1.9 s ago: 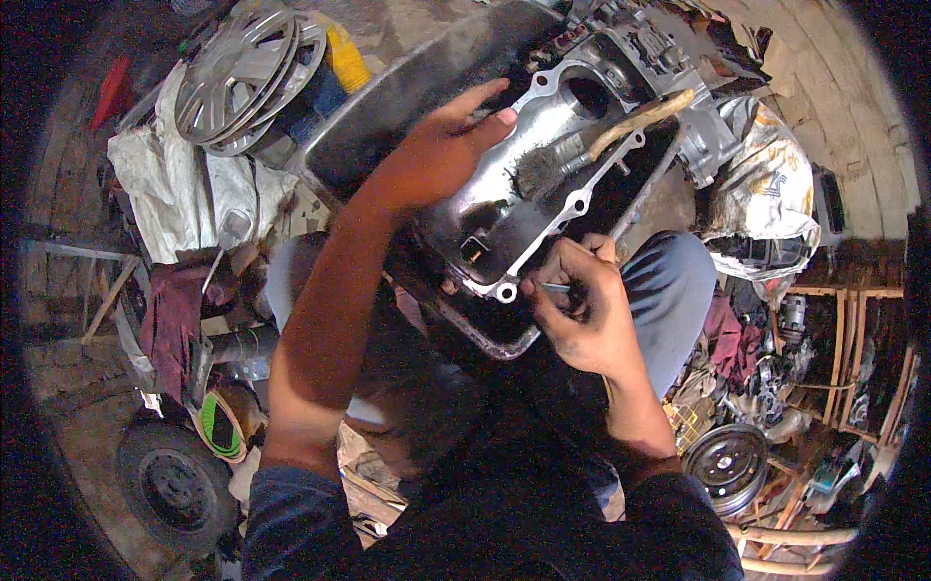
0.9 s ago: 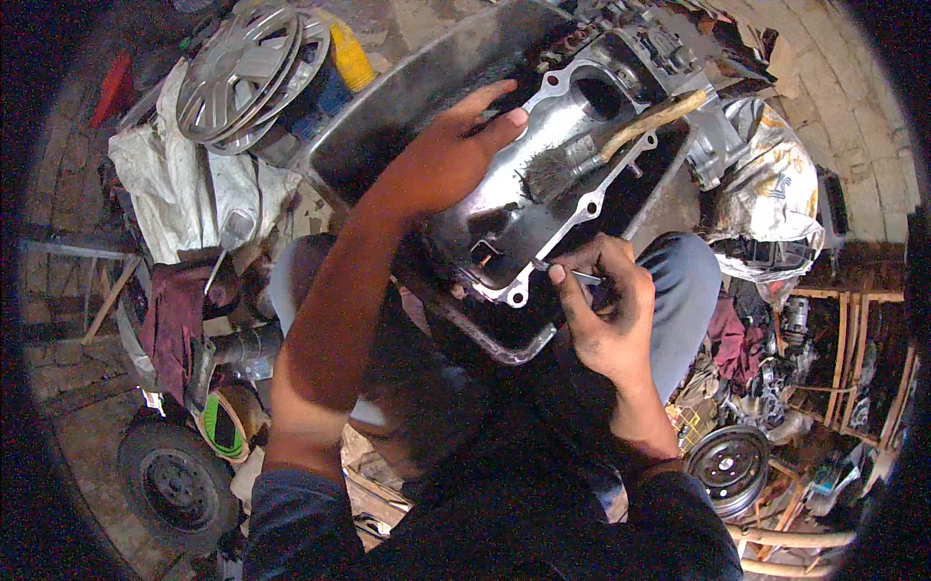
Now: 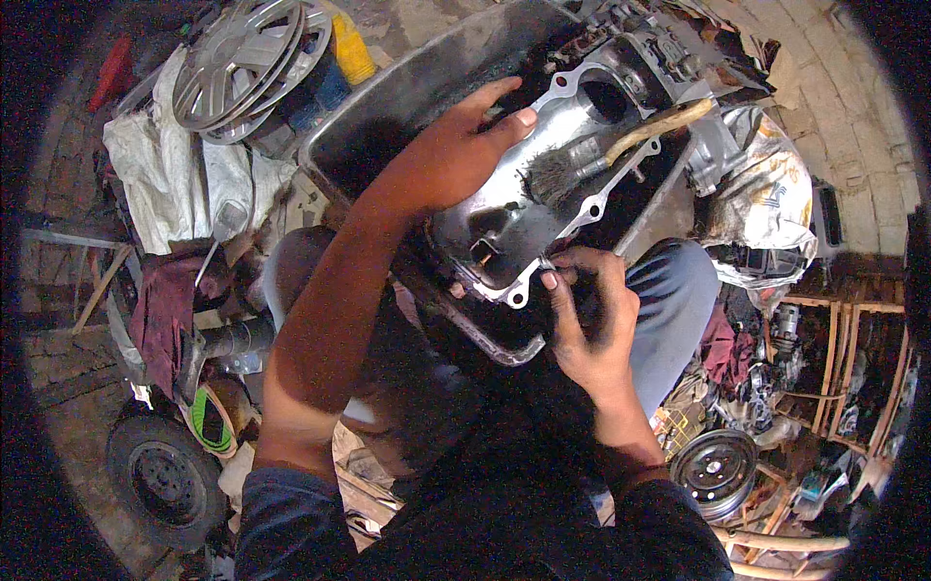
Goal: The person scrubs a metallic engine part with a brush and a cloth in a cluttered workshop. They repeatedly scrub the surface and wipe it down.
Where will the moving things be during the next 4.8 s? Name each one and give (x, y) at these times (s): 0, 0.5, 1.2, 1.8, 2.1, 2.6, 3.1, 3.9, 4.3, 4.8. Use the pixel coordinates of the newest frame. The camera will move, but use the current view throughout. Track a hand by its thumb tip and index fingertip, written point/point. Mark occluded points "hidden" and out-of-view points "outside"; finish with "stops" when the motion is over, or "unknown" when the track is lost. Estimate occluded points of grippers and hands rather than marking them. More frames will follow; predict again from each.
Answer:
small metal scraper blade: (557, 272) (542, 303) (535, 311) (556, 316) (548, 309) (549, 309) (551, 304) (572, 315) (553, 285) (572, 270)
right hand: (549, 278)/(560, 256) (533, 298)/(540, 289) (522, 299)/(533, 301) (528, 297)/(538, 299) (526, 294)/(536, 297) (527, 296)/(535, 295) (526, 296)/(534, 298) (551, 307)/(554, 298) (552, 292)/(553, 277) (576, 263)/(576, 253)

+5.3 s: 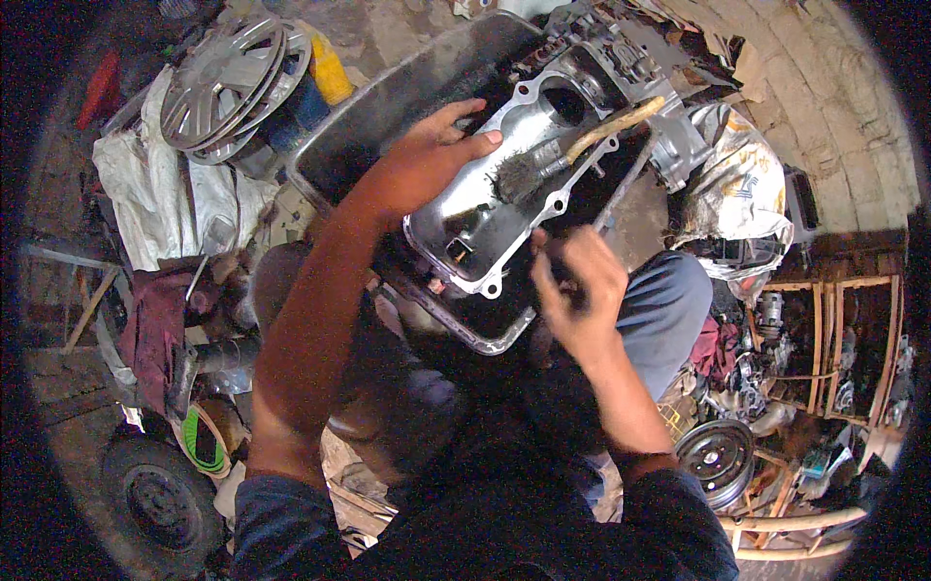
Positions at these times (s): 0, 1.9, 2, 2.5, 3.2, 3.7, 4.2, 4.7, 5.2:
right hand: (546, 251)/(544, 238) (528, 275)/(526, 259) (530, 278)/(534, 269) (534, 275)/(532, 264) (526, 282)/(517, 256) (528, 283)/(522, 258) (546, 268)/(543, 241) (525, 283)/(516, 258) (516, 313)/(503, 286)

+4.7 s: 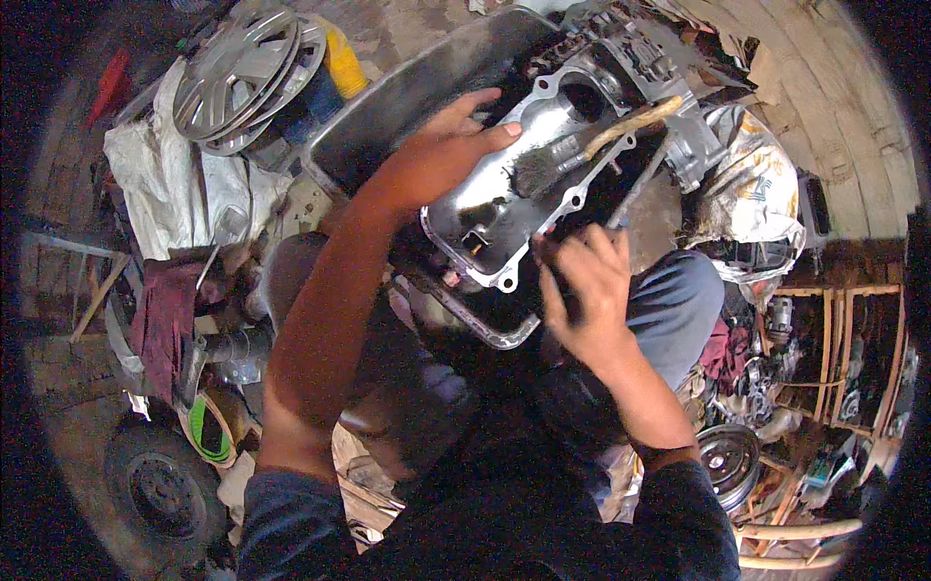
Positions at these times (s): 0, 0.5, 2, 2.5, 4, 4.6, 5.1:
small metal scraper blade: hidden hidden (525, 292) hidden (548, 284) (510, 296) (510, 292)
left hand: (517, 131)/(494, 99) (515, 131)/(495, 99) (524, 130)/(511, 123) (524, 128)/(514, 124) (525, 133)/(499, 112) stops
right hand: (541, 278)/(532, 252) (531, 308)/(519, 280) (520, 303)/(518, 281) (509, 297)/(503, 275) (540, 280)/(544, 274) (502, 291)/(506, 285) (504, 284)/(504, 279)

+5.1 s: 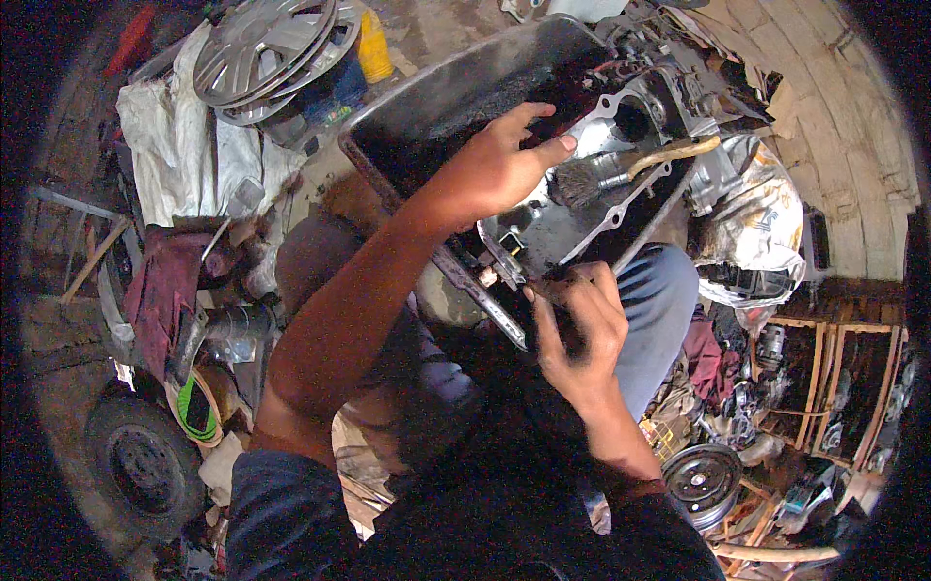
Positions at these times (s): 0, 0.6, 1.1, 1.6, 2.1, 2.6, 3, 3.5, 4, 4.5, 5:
metal engine oil pan: (573, 192) (573, 191) (568, 181) (560, 165) (574, 175) (568, 176) (564, 185) (577, 188) stops
wooden-handled brush: (630, 168) (630, 168) (630, 168) (630, 168) (630, 168) (630, 168) (630, 168) (645, 168) (602, 216) (626, 182) (694, 180)
small metal scraper blade: (541, 296) (599, 302) (609, 288) (677, 194) (658, 206) (631, 225) hidden hidden hidden hidden hidden
left hand: (574, 142)/(544, 118) (571, 140)/(544, 117) (534, 119)/(537, 126) (513, 123)/(502, 117) (549, 158)/(536, 123) (528, 142)/(510, 148) (526, 127)/(509, 150) (551, 139)/(552, 153) (534, 124)/(549, 134) (554, 172)/(557, 147) (532, 124)/(546, 148)
right hand: (535, 288)/(538, 283) (584, 295)/(590, 290) (609, 296)/(614, 280) (686, 208)/(686, 188) (670, 212)/(668, 201) (644, 224)/(643, 213) (676, 176)/(677, 191) (674, 152)/(671, 153) (597, 220)/(615, 204) (631, 192)/(637, 177) (685, 183)/(695, 169)

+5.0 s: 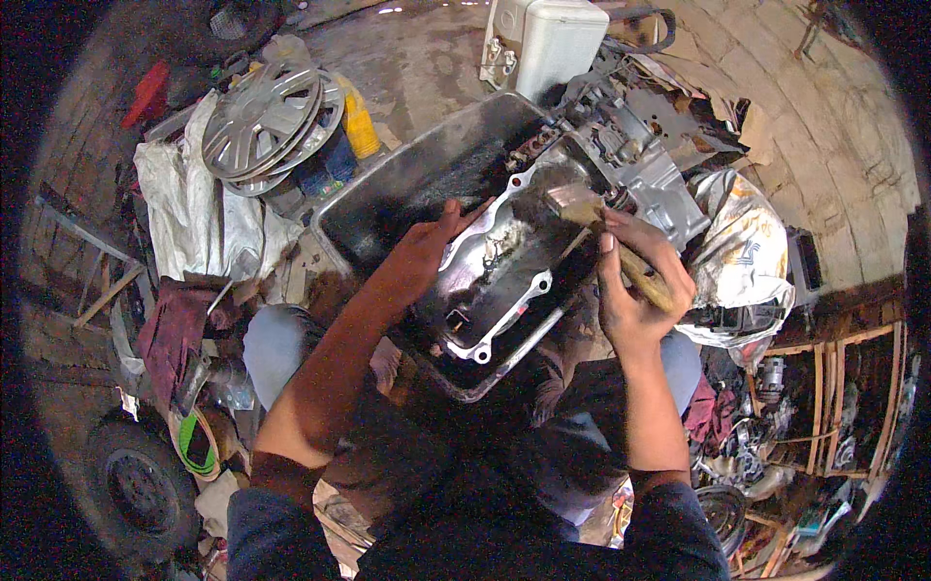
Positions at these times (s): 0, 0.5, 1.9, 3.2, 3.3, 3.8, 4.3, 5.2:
wooden-handled brush: (608, 235) (608, 227) (640, 267) (568, 290) (603, 245) (615, 200) (689, 204) (611, 198)
left hand: (461, 205)/(486, 223) (470, 220)/(479, 234) (459, 237)/(466, 237) (469, 232)/(472, 245) (468, 233)/(470, 244) (479, 242)/(482, 231) stops
right hand: (596, 240)/(603, 225) (602, 215)/(600, 216) (654, 264)/(643, 246) (582, 315)/(561, 281) (594, 263)/(584, 233) (598, 189)/(593, 172) (675, 200)/(670, 188) (598, 180)/(594, 172)

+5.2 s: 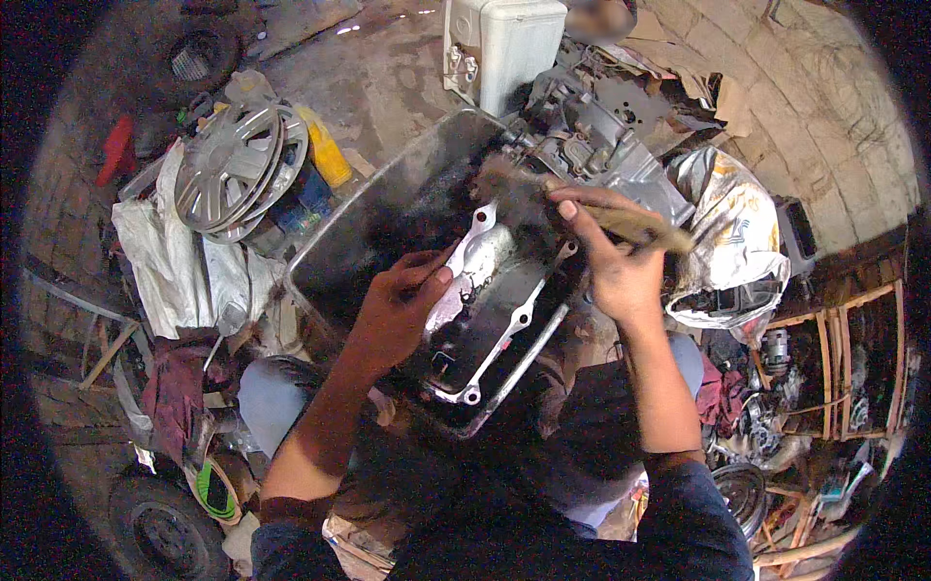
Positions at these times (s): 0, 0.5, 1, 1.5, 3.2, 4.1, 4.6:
metal engine oil pan: (490, 290) (491, 290) (486, 291) (466, 266) (461, 261) (460, 266) (456, 256)
wooden-handled brush: (585, 212) (633, 194) (546, 225) (540, 226) (540, 226) (526, 237) (398, 303)
left hand: (451, 283)/(455, 267) (447, 274)/(449, 269) (451, 279)/(451, 258) (423, 246)/(422, 227) (428, 238)/(432, 220) (428, 242)/(430, 222) (332, 205)/(411, 209)
right hand: (567, 199)/(562, 189) (611, 184)/(609, 175) (568, 216)/(575, 202) (640, 210)/(632, 208) (521, 338)/(544, 320) (568, 244)/(562, 224) (434, 326)/(423, 306)

